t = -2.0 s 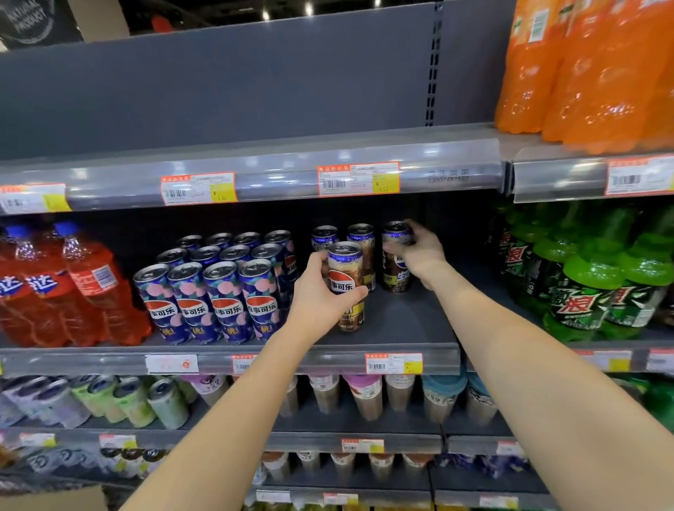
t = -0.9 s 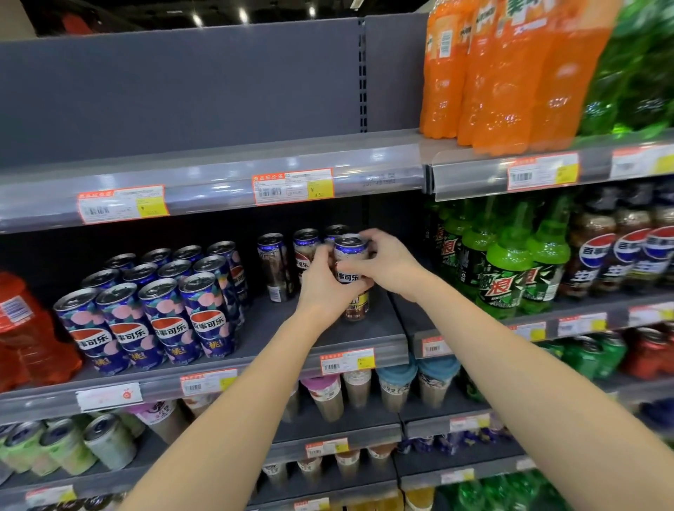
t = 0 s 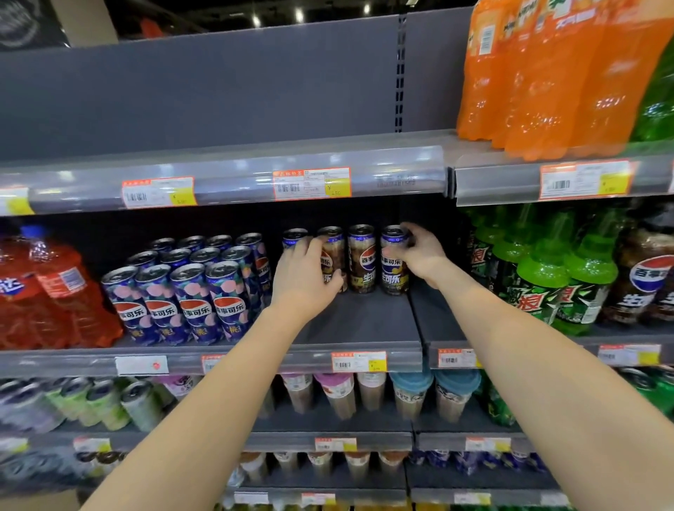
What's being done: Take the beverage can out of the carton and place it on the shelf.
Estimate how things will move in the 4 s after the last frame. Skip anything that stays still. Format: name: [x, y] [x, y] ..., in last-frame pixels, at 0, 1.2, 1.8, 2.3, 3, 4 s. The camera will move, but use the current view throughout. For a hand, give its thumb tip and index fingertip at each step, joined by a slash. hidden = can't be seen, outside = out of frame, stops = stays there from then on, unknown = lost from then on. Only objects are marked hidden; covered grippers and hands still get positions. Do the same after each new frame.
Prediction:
left hand: [339, 270]/[322, 240] [342, 277]/[326, 250] [303, 332]/[292, 293] [108, 507]/[127, 430] outside outside
right hand: [383, 254]/[400, 227] [394, 273]/[415, 247] [363, 336]/[371, 298] [173, 508]/[208, 464] outside outside

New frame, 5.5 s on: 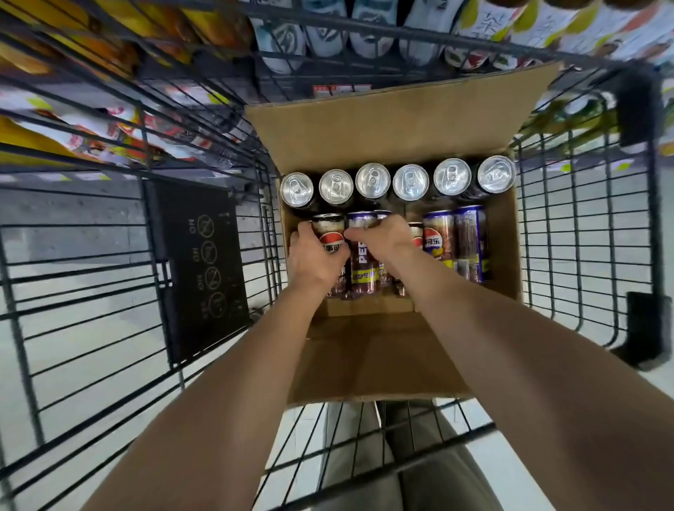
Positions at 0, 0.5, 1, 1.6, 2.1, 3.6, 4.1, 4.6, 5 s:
dark Pepsi can with blue rim: [363, 255] [422, 266] hidden hidden hidden hidden hidden hidden hidden
left hand: [348, 245]/[317, 231] [352, 264]/[311, 212] unknown
right hand: [346, 233]/[366, 242] [428, 253]/[430, 239] unknown

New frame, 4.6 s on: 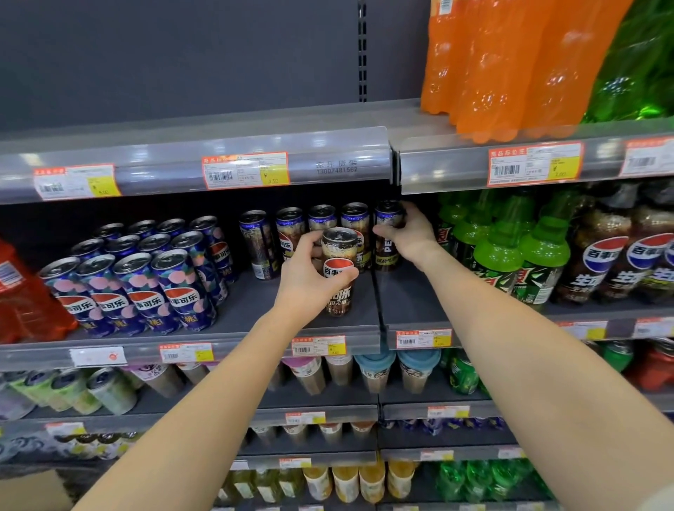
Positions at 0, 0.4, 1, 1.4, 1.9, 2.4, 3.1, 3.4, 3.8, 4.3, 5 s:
brown Pepsi can with black rim: [339, 270] [357, 268] [418, 255] [420, 243] [420, 239] [417, 231] [417, 230] [417, 230] [417, 230] [417, 230] hidden
left hand: [355, 270]/[323, 231] [374, 269]/[343, 230] [387, 263]/[372, 222] [340, 277]/[334, 246] [339, 281]/[335, 248] [334, 277]/[329, 244] [310, 282]/[306, 256] [287, 289]/[286, 263] [251, 317]/[252, 285] [107, 460]/[111, 408] outside
right hand: [373, 230]/[392, 207] [399, 218]/[416, 217] [401, 250]/[426, 227] [404, 236]/[426, 228] [409, 245]/[432, 235] [409, 238]/[425, 227] [402, 263]/[412, 261] [357, 279]/[364, 267] [305, 313]/[315, 291] [193, 452]/[206, 422] outside

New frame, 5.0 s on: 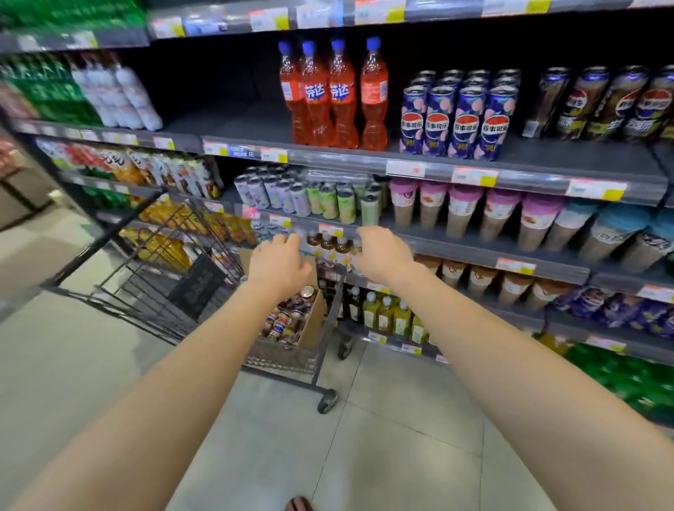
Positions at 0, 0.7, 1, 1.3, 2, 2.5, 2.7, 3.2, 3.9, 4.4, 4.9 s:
brown Pepsi can with black rim: hidden [260, 287] [260, 287] [260, 287] [260, 287] [259, 285] [257, 281] [236, 240] [240, 175] [357, 163] [532, 155]
brown Pepsi can with black rim: hidden [248, 285] [248, 285] [248, 285] [248, 285] [248, 284] [245, 279] [223, 234] [230, 182] [331, 169] [462, 160]
left hand: [307, 261]/[297, 241] [177, 276]/[174, 266] [183, 280]/[182, 271] [205, 272]/[203, 262] [241, 286]/[239, 277] [252, 289]/[246, 280] [249, 285]/[243, 277] [228, 239]/[222, 228] [238, 176]/[241, 160] [344, 153]/[347, 128] [492, 136]/[484, 105]
right hand: [362, 251]/[362, 237] [227, 278]/[233, 267] [227, 284]/[236, 276] [243, 273]/[253, 267] [249, 287]/[265, 278] [253, 291]/[267, 284] [249, 286]/[263, 280] [232, 239]/[246, 233] [237, 160]/[261, 153] [355, 138]/[388, 121] [527, 117]/[574, 100]

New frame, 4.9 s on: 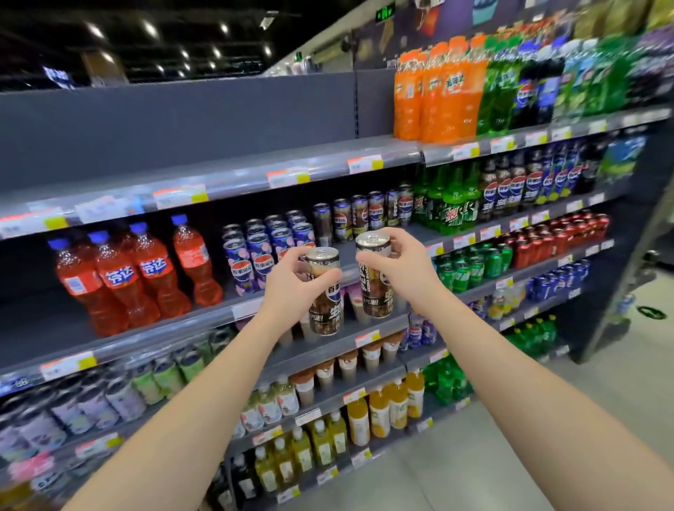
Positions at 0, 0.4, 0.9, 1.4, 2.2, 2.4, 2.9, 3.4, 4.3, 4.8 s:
brown Pepsi can with black rim: [375, 274] [370, 236] [347, 226] [335, 229] [335, 210] [335, 210] [335, 218] [336, 226] [333, 227] [329, 231]
brown Pepsi can with black rim: [324, 291] [333, 253] [332, 248] [333, 244] [342, 240] [349, 235] [355, 225] [354, 227] [351, 225] [348, 225]
left hand: [339, 269]/[316, 249] [346, 239]/[331, 225] [342, 236]/[327, 224] [341, 231]/[323, 222] [349, 227]/[332, 217] [357, 221]/[344, 209] [367, 222]/[345, 205] [345, 222]/[329, 209] [345, 221]/[331, 208] [338, 245]/[328, 231]
right hand: [357, 252]/[370, 234] [358, 221]/[368, 209] [335, 221]/[341, 210] [324, 223]/[328, 213] [341, 220]/[339, 214] [348, 209]/[341, 212] [351, 215]/[349, 206] [346, 216]/[349, 208] [348, 223]/[356, 208] [358, 245]/[356, 229]

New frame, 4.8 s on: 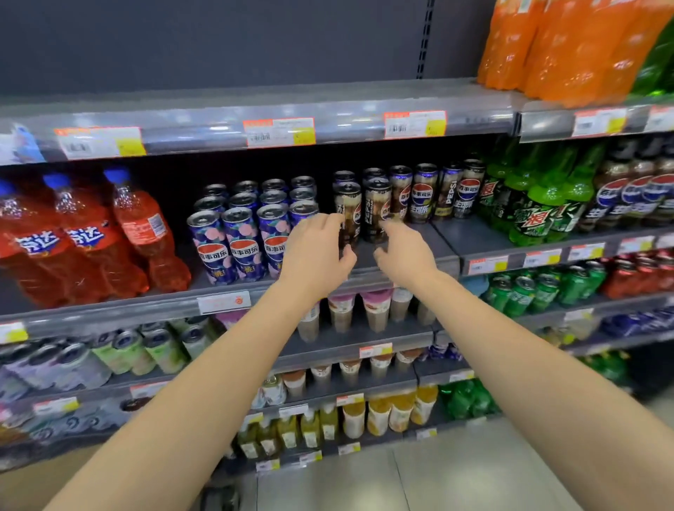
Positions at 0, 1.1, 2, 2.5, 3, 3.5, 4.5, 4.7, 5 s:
brown Pepsi can with silver lid: hidden hidden outside outside outside outside outside outside [82, 433]
left hand: [347, 247]/[338, 221] outside outside outside outside outside outside outside [2, 430]/outside
right hand: [380, 247]/[383, 221] outside outside outside/[43, 507] outside/[81, 503] outside/[80, 498] outside outside [13, 421]/[105, 346]

